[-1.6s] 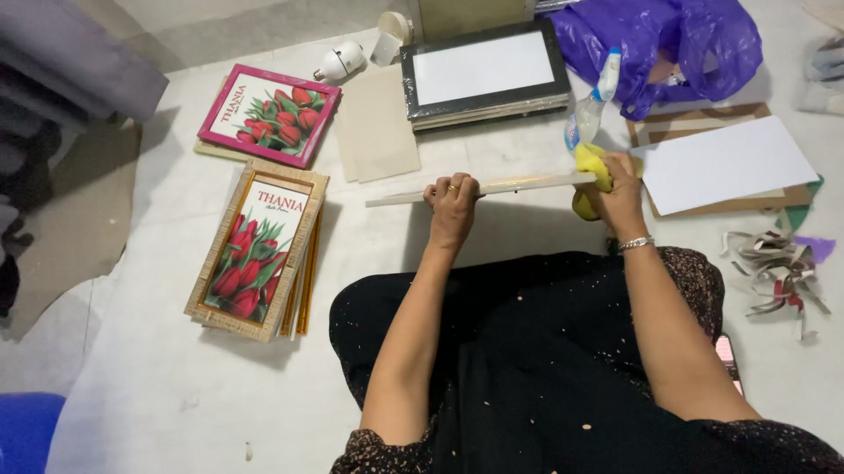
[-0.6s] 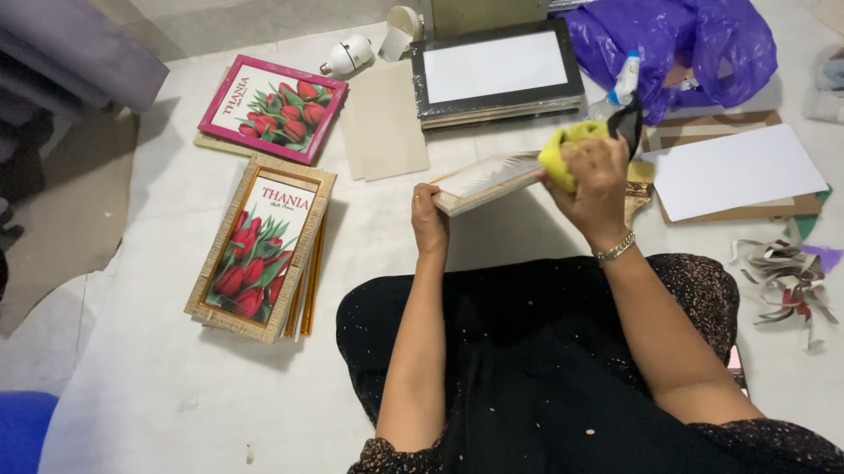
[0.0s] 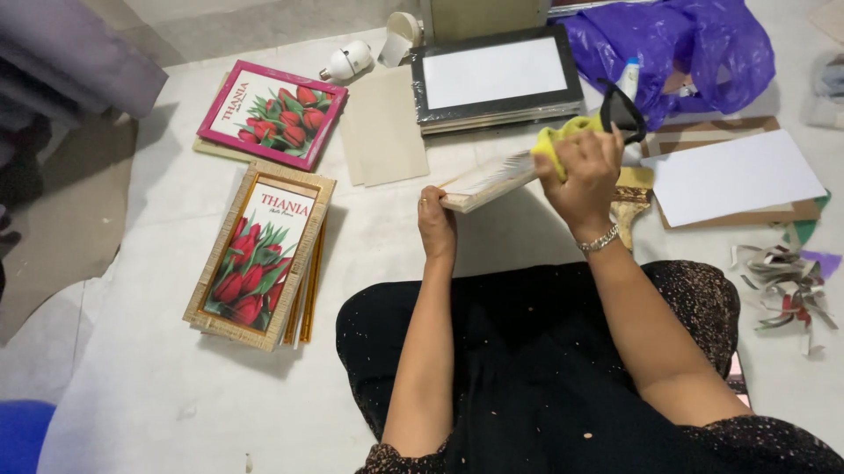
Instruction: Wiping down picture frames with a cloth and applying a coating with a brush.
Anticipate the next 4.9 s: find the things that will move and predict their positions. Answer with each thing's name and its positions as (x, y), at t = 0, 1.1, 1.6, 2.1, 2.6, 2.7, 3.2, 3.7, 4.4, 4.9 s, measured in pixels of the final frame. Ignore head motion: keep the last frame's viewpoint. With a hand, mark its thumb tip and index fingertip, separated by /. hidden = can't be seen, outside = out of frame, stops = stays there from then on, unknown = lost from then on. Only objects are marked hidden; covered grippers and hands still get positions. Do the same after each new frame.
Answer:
tan picture frame with blank white insert: (501, 178) (505, 166) (487, 175) (472, 198) (501, 186) (502, 185) (484, 208) (507, 192) (509, 189) (505, 194)
yellow and black cloth: (578, 138) (566, 145) (556, 160) (550, 187) (599, 168) (597, 162) (539, 194) (443, 186) (477, 178) (585, 169)
left hand: (449, 201)/(445, 194) (448, 199)/(440, 195) (407, 181)/(398, 169) (520, 182)/(511, 188) (504, 193)/(489, 187) (484, 192)/(467, 190) (416, 218)/(408, 213) (413, 210)/(404, 208) stops
right hand: (530, 156)/(552, 154) (543, 148)/(564, 116) (533, 154)/(551, 138) (533, 197)/(545, 173) (577, 180)/(593, 159) (584, 179)/(586, 160) (517, 211)/(511, 192) (401, 222)/(407, 193) (441, 202)/(440, 185) (558, 175)/(571, 160)

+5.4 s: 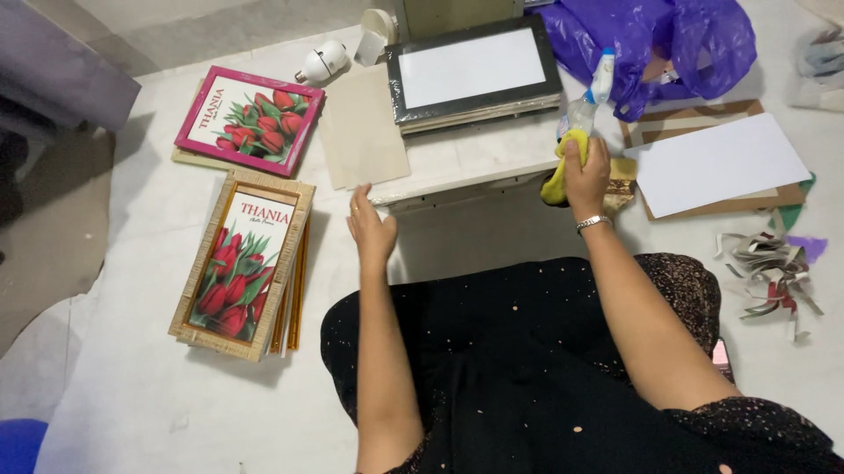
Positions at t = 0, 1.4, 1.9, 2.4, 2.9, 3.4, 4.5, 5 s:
tan picture frame with blank white insert: (475, 187) (461, 171) (458, 178) (466, 189) (463, 220) (473, 220) stops
yellow and black cloth: (564, 169) (535, 186) (530, 202) (583, 187) (568, 229) (572, 227) (487, 204) (435, 214)
left hand: (389, 222)/(371, 187) (463, 171)/(454, 171) (460, 175)/(453, 176) (465, 191)/(461, 191) (463, 249)/(436, 222) (382, 239)/(392, 241) (395, 236)/(408, 236) (395, 237)/(405, 236)
right hand: (565, 136)/(574, 149) (564, 150)/(556, 150) (550, 168)/(542, 165) (596, 145)/(583, 153) (561, 210)/(559, 213) (560, 218)/(564, 203) (475, 188)/(490, 183) (428, 207)/(424, 197)

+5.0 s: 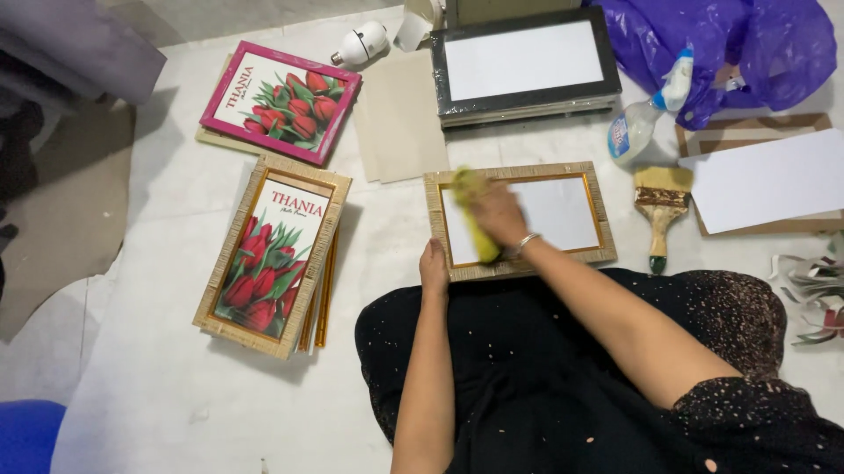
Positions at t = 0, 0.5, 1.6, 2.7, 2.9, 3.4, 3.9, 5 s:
tan picture frame with blank white insert: (520, 220) (518, 222) (519, 218) (533, 211) (546, 215) (555, 198) (527, 212) (527, 212)
yellow and black cloth: (475, 213) (472, 255) (517, 196) (636, 220) (660, 204) (641, 204) (624, 244) (643, 208)
left hand: (434, 236)/(441, 234) (431, 236)/(442, 235) (437, 234)/(447, 243) (448, 232)/(456, 234) (454, 241)/(456, 247) (435, 220)/(447, 208) (431, 228)/(438, 224) (453, 242)/(443, 240)
right hand: (469, 206)/(464, 195) (466, 261)/(461, 244) (505, 182)/(513, 163) (633, 185)/(633, 179) (651, 182)/(652, 172) (639, 189)/(655, 172) (632, 230)/(617, 202) (647, 194)/(670, 176)

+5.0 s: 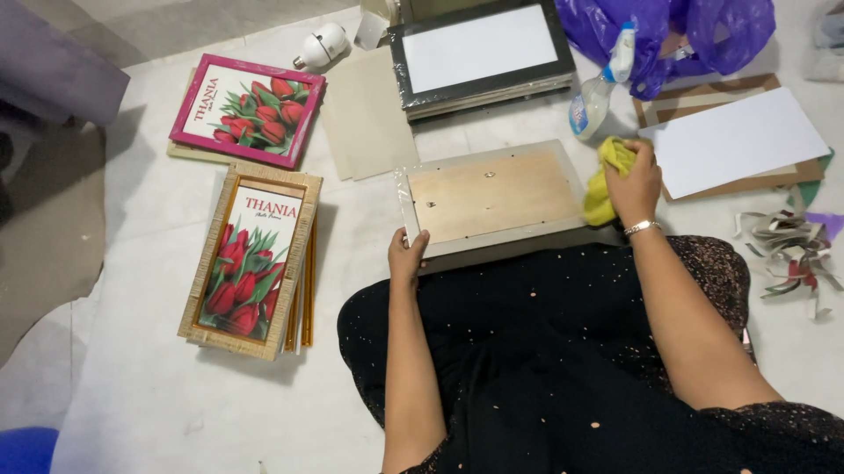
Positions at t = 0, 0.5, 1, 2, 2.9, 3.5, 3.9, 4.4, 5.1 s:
tan picture frame with blank white insert: (496, 196) (493, 205) (486, 203) (496, 201) (494, 197) (491, 201) (469, 191) stops
yellow and black cloth: (605, 182) (454, 204) (529, 173) (423, 198) (553, 165) (585, 190) (564, 194) (500, 237) (428, 241)
left hand: (426, 232)/(417, 231) (432, 234)/(420, 234) (432, 229)/(416, 238) (426, 236)/(416, 235) (433, 226)/(416, 234) (425, 225)/(414, 233) (406, 225)/(397, 233) (401, 223)/(398, 229) (385, 223)/(400, 218)
right hand: (607, 168)/(627, 148) (459, 219)/(446, 197) (532, 180)/(536, 150) (424, 205)/(407, 188) (549, 170)/(543, 145) (581, 190)/(585, 180) (572, 194)/(563, 171) (503, 239)/(511, 217) (439, 255)/(427, 240)

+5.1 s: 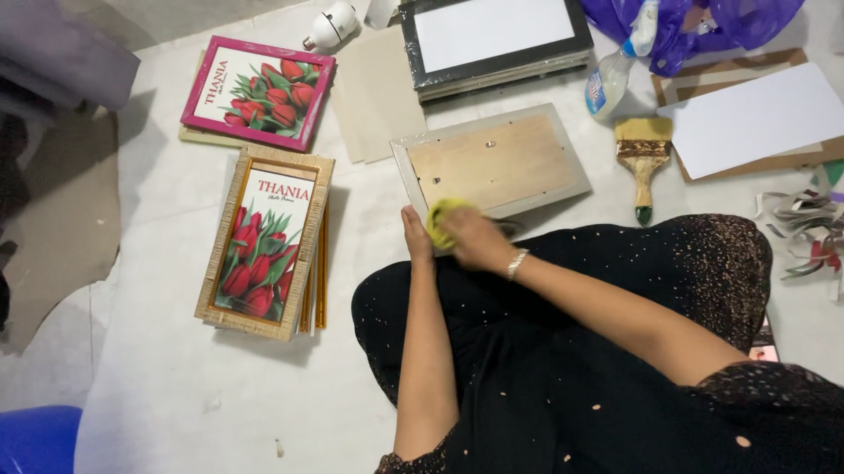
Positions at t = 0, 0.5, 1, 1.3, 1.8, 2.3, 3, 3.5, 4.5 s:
tan picture frame with blank white insert: (491, 166) (494, 172) (494, 170) (495, 169) (495, 170) (490, 172) (486, 154) (495, 91) (511, 17)
yellow and black cloth: (448, 222) (453, 200) (479, 172) (500, 154) (512, 181) (610, 171) (603, 178) stops
left hand: (404, 205)/(418, 201) (421, 206)/(423, 216) (446, 208)/(422, 214) (444, 208)/(420, 214) (436, 209)/(420, 216) (433, 208)/(419, 220) (406, 208)/(406, 209) (410, 160)/(397, 150) (437, 97)/(410, 87)
right hand: (458, 238)/(446, 222) (466, 208)/(445, 188) (488, 169)/(474, 158) (493, 150)/(484, 132) (521, 189)/(499, 175) (594, 168)/(613, 146) (592, 154)/(586, 148) (603, 101)/(600, 98) (586, 45)/(603, 36)

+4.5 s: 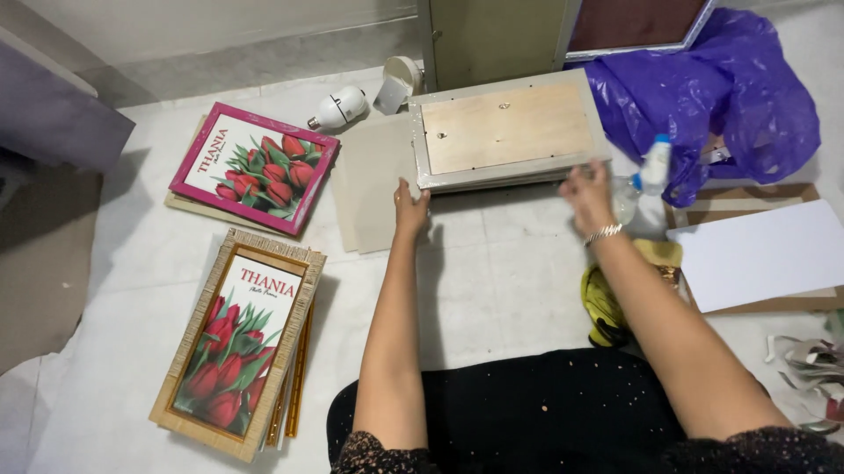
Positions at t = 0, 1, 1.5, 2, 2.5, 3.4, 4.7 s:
tan picture frame with blank white insert: (506, 128) (483, 132) stops
tan and gold picture frame with tulip print: (239, 342) (239, 342) (232, 325) (235, 328) (382, 275) (452, 282) (463, 277)
wide wooden paintbrush: (662, 270) (662, 270) (662, 270) (662, 270) (662, 270) (662, 270) (623, 271)
left hand: (428, 194)/(402, 180) (322, 340)/(304, 331) (239, 425)/(221, 442) (210, 442)/(204, 448) (305, 366)/(290, 355) (372, 316)/(374, 310) (375, 309)/(382, 300)
right hand: (575, 174)/(592, 165) (487, 326)/(494, 319) (308, 295)/(317, 284) (290, 272)/(299, 271) (473, 278)/(463, 277) (512, 330)/(516, 340) (605, 304)/(636, 294)

